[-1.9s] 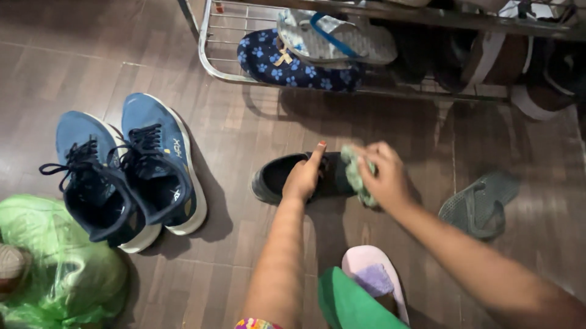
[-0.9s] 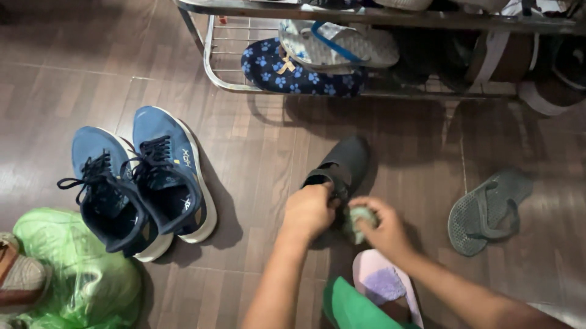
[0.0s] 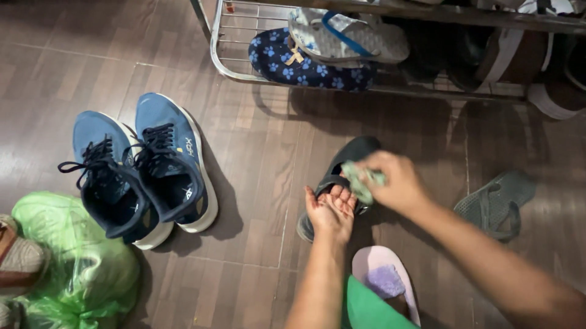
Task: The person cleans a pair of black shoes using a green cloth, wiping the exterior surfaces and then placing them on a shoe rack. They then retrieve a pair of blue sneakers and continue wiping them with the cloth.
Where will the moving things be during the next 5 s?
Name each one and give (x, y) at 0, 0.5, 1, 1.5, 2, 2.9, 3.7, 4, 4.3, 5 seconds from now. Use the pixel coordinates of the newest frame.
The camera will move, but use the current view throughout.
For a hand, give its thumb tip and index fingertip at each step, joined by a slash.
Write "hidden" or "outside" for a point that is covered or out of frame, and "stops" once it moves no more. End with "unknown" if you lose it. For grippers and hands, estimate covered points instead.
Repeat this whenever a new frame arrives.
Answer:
black strap shoe: (339, 179) (337, 181) (340, 194) (339, 192) (339, 191) (333, 205) (343, 180) (330, 181) (291, 203) (297, 194)
green cloth: (361, 179) (360, 197) (369, 173) (346, 195) (351, 211) (337, 191) (397, 177) (403, 179) (381, 182) (322, 180)
left hand: (304, 184)/(341, 174) (296, 183)/(340, 172) (330, 201)/(342, 190) (312, 210)/(335, 196) (317, 207)/(316, 195) (301, 211)/(318, 196) (308, 182)/(313, 178) (299, 169)/(296, 166) (289, 159)/(287, 158) (300, 163)/(291, 157)
right hand: (358, 180)/(351, 168) (367, 203)/(361, 188) (373, 185)/(366, 169) (352, 212)/(338, 200) (354, 220)/(338, 206) (352, 207)/(329, 194) (404, 183)/(388, 167) (409, 177)/(403, 159) (387, 185)/(377, 167) (335, 187)/(319, 177)

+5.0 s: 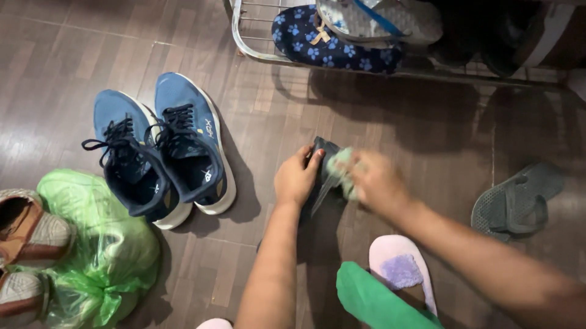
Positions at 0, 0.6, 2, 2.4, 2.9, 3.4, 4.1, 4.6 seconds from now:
black strap shoe: (316, 185) (316, 188) (319, 186) (324, 184) (371, 116) (358, 140) (324, 143) (337, 111)
green cloth: (343, 171) (336, 186) (342, 172) (358, 170) (449, 92) (391, 169) (352, 135) (355, 149)
left hand: (321, 152)/(312, 146) (321, 153)/(313, 148) (322, 152)/(314, 147) (322, 151)/(316, 153) (343, 98)/(368, 109) (320, 144)/(348, 144) (277, 149)/(340, 138) (267, 139)/(337, 127)
right hand: (357, 179)/(340, 168) (350, 194)/(331, 181) (351, 176)/(335, 164) (355, 155)/(350, 148) (458, 85)/(456, 68) (386, 198)/(373, 177) (366, 152)/(358, 124) (363, 161)/(339, 134)

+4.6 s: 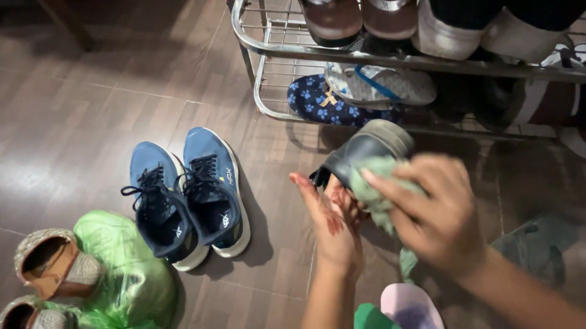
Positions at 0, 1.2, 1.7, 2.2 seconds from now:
black strap shoe: (359, 157) (364, 193) (366, 210) (364, 214)
green cloth: (380, 190) (394, 208) (432, 186) (404, 231)
left hand: (298, 181)/(358, 170) (350, 197)/(371, 198) (343, 198)/(357, 199) (365, 201)/(365, 222)
right hand: (387, 201)/(366, 177) (409, 218)/(400, 200) (433, 188)/(429, 176) (407, 250)/(401, 241)

